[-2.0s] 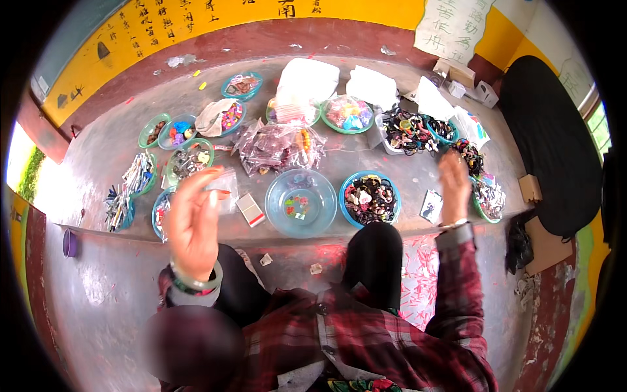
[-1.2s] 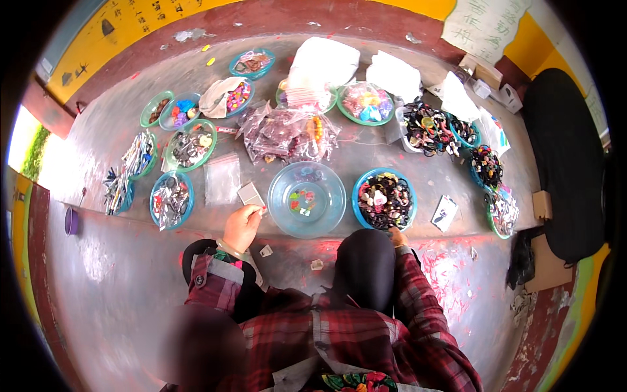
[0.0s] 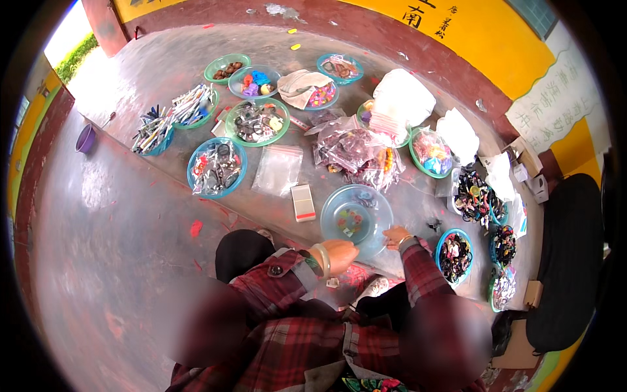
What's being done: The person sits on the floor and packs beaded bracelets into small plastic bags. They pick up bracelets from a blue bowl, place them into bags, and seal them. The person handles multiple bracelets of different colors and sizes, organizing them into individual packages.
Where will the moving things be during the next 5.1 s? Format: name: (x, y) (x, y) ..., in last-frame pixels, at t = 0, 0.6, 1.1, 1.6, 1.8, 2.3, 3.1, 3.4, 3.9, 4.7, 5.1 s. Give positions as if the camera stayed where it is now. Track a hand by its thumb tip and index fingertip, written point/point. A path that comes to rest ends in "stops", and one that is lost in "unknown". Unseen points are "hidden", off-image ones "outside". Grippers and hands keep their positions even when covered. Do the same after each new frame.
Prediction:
clear blue plastic basin: (357, 220) (339, 223) (341, 233) stops
clear bracelet bag with printed label: hidden hidden hidden hidden (359, 144) (396, 173) (346, 235) (344, 233) (350, 231) (400, 211) (409, 227)
left hand: (346, 262)/(345, 258) (345, 261)/(343, 259) (343, 263)/(344, 260) (345, 272)/(344, 268) (345, 273)/(344, 270) (342, 266)/(343, 264) (333, 272)/(335, 269) (334, 272)/(343, 269) (331, 271)/(332, 269) (330, 270)/(330, 268) (346, 277)/(344, 275)
right hand: (381, 233)/(383, 230) (368, 239)/(369, 235) (373, 205)/(384, 194) (351, 163)/(358, 142) (363, 155)/(365, 140) (410, 185)/(409, 177) (356, 232)/(356, 230) (356, 233)/(357, 233) (361, 228)/(361, 225) (423, 215)/(420, 216) (412, 188)/(418, 184)

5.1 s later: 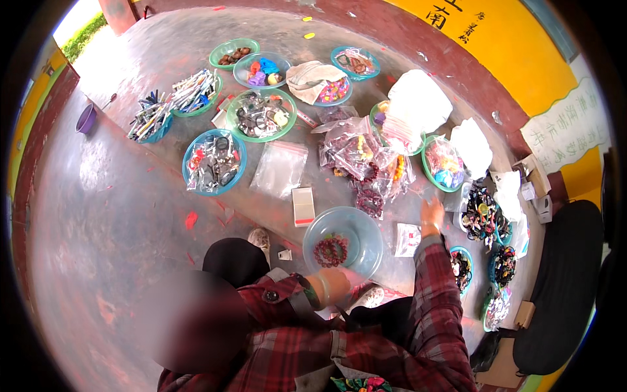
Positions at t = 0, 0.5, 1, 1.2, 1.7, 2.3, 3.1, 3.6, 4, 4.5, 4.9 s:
clear plastic bracelet bag: hidden (347, 131) (371, 237) (364, 247) (360, 261) (356, 258) (360, 267) (403, 230) (415, 242) (421, 244) (421, 244)
left hand: (344, 295)/(342, 292) (338, 288)/(336, 283) (349, 238)/(358, 240) (353, 239)/(354, 235) (350, 255)/(349, 250) (341, 245)/(346, 238) (350, 243)/(348, 243) (356, 224)/(354, 220) (358, 228)/(355, 227) (365, 248)/(363, 246) (367, 251)/(364, 250)
right hand: (422, 199)/(428, 196) (362, 129)/(359, 134) (400, 239)/(388, 229) (391, 252)/(387, 245) (360, 255)/(359, 244) (370, 251)/(369, 249) (370, 254)/(371, 251) (427, 227)/(422, 228) (438, 239)/(436, 239) (374, 193)/(388, 176) (360, 166)/(366, 172)

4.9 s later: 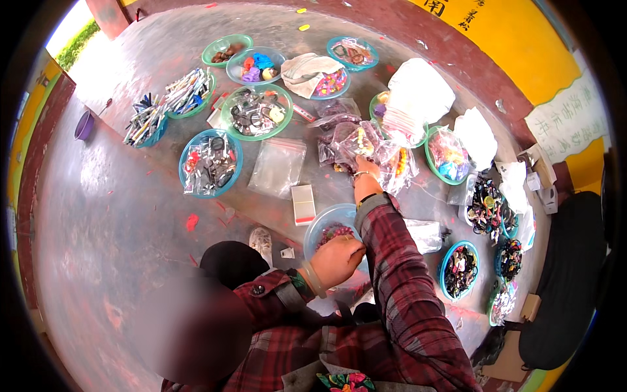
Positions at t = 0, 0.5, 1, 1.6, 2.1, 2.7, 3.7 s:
clear plastic bracelet bag: (355, 145) (373, 180) (367, 265) (359, 256) (368, 261) (420, 238) (422, 236)
yellow bead bracelet: (363, 140) (372, 166) (358, 239) (353, 241) hidden hidden (319, 242)
left hand: (363, 251)/(360, 250) (358, 250)/(356, 247) (345, 222)/(358, 225) (349, 228)/(348, 231) (354, 236)/(348, 236) (355, 236)/(347, 240) (361, 245)/(354, 251)
right hand: (354, 159)/(361, 165) (390, 175)/(386, 172) (390, 255)/(378, 246) (363, 233)/(360, 232) (370, 238)/(369, 234) (444, 229)/(444, 231) (386, 199)/(388, 199)

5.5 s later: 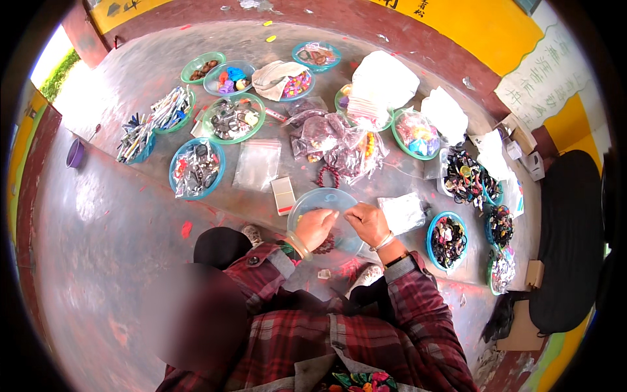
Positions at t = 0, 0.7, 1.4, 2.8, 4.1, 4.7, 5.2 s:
clear plastic bracelet bag: (341, 227) (399, 214) (394, 212) (394, 212) (394, 212) hidden hidden
clear plastic bracelet bag: hidden hidden hidden (336, 227) (336, 226) (364, 214) (355, 205)
left hand: (336, 214)/(334, 217) (336, 214)/(329, 219) (343, 223)/(338, 225) (325, 205)/(333, 208) (328, 217)/(329, 211) (337, 219)/(335, 219) (320, 193)/(322, 198)
right hand: (349, 217)/(348, 214) (399, 195)/(395, 193) (397, 180)/(401, 176) (338, 245)/(335, 242) (343, 213)/(343, 210) (388, 189)/(390, 189) (391, 193)/(394, 191)

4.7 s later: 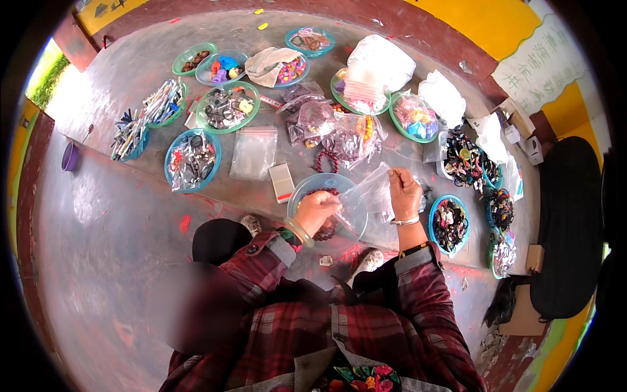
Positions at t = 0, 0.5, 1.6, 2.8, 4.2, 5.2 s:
clear plastic bracelet bag: (365, 199) (357, 190) (410, 193) stops
clear plastic bracelet bag: hidden hidden (345, 145) (354, 219) (343, 204) (345, 192)
left hand: (338, 204)/(336, 204) (320, 179)/(322, 184) (332, 195)/(335, 203) (346, 214)/(341, 202) (333, 186)/(332, 189) (325, 180)/(329, 177)
right hand: (389, 173)/(391, 172) (393, 176)/(395, 174) (361, 154)/(365, 152) (353, 211)/(350, 204) (357, 188)/(355, 185) (363, 187)/(362, 186)

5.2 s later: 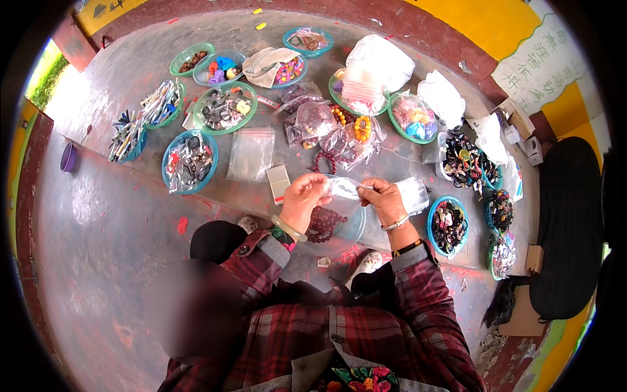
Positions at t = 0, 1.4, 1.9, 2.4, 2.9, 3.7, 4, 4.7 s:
clear plastic bracelet bag: (342, 194) (363, 205) (403, 199) (409, 195) stops
clear bag with dark red bracelet: hidden hidden (315, 118) (315, 118) (307, 123) (334, 185) (338, 193) (334, 197)
left hand: (322, 182)/(326, 179) (332, 208)/(332, 203) (332, 209)/(331, 207) (341, 221)/(338, 220) (336, 227)/(334, 224) (318, 190)/(314, 184) (321, 190)/(322, 185) (320, 189)/(322, 187)
right hand: (361, 189)/(359, 188) (391, 183)/(389, 182) (430, 184)/(431, 183) (340, 149)/(342, 141) (316, 128)/(316, 126) (373, 181)/(365, 184) (371, 189)/(365, 189) (355, 195)/(355, 191)

